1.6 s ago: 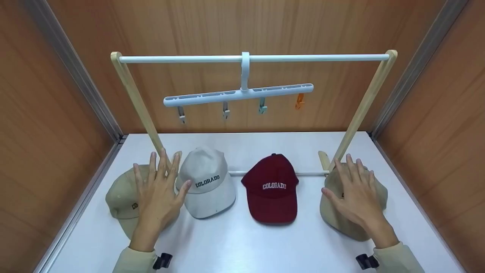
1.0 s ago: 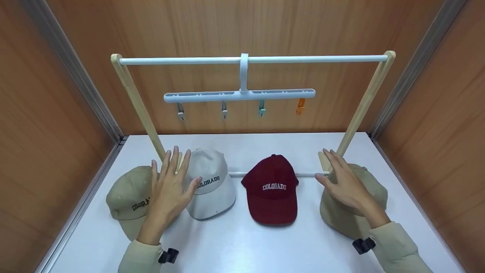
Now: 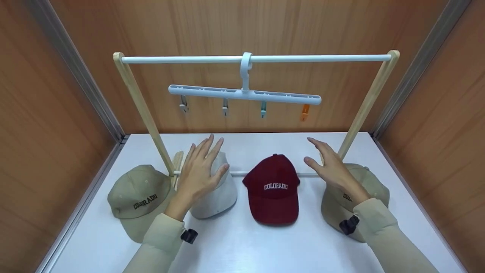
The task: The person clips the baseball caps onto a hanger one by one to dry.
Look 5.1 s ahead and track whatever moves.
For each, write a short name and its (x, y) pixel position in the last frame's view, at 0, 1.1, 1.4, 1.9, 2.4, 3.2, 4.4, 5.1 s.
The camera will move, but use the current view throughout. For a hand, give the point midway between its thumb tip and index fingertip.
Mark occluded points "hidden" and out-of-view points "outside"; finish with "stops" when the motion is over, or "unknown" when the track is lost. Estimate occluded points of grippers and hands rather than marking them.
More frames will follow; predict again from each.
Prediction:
left hand: (222, 152) (243, 150) (246, 153) (248, 155) (251, 159) (256, 161) (263, 162) (264, 163)
right hand: (302, 148) (290, 148) (287, 151) (282, 155) (280, 159) stops

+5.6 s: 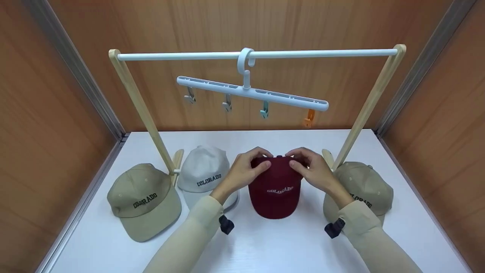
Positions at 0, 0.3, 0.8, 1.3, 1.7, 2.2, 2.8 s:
dark red baseball cap: (275, 187) (280, 183) (282, 178) (286, 174) (287, 168) (295, 166) (306, 164)
left hand: (268, 161) (276, 158) (278, 155) (283, 151) (286, 146) (293, 142) (297, 127)
right hand: (284, 159) (289, 158) (293, 156) (300, 152) (303, 147) (311, 142) (317, 138)

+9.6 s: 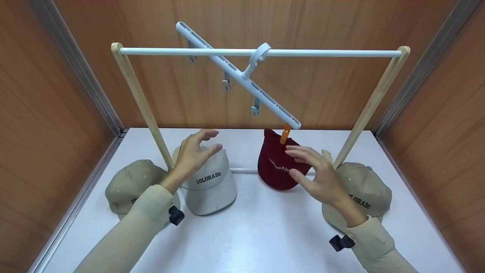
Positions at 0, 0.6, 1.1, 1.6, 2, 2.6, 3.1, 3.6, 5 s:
white baseball cap: (208, 178) (208, 178) (208, 178) (207, 178) (208, 180) (210, 178) (218, 179) (224, 181) (236, 177)
left hand: (216, 139) (193, 144) (188, 148) (192, 151) (194, 152) (200, 150) (207, 151) (216, 153) (229, 148)
right hand: (285, 161) (263, 166) (259, 167) (257, 170) (256, 170) (254, 170) (251, 169) (247, 163) (248, 154)

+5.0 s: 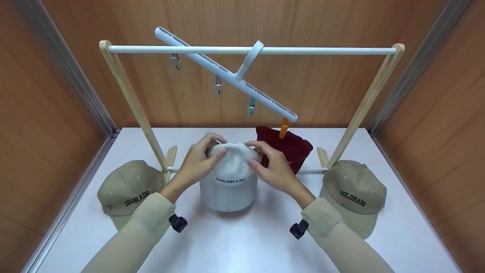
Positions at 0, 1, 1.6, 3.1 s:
white baseball cap: (230, 177) (232, 163) (234, 158) (233, 156)
left hand: (223, 147) (228, 130) (230, 125) (228, 122)
right hand: (243, 153) (248, 138) (252, 132) (242, 103)

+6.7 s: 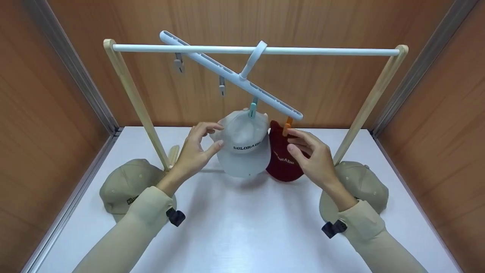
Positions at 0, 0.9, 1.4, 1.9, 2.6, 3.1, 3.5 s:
left hand: (220, 135) (248, 155) (269, 163) (281, 168) (288, 173) (298, 176) (304, 178)
right hand: (285, 138) (338, 156) (354, 159) (364, 164) (367, 170) stops

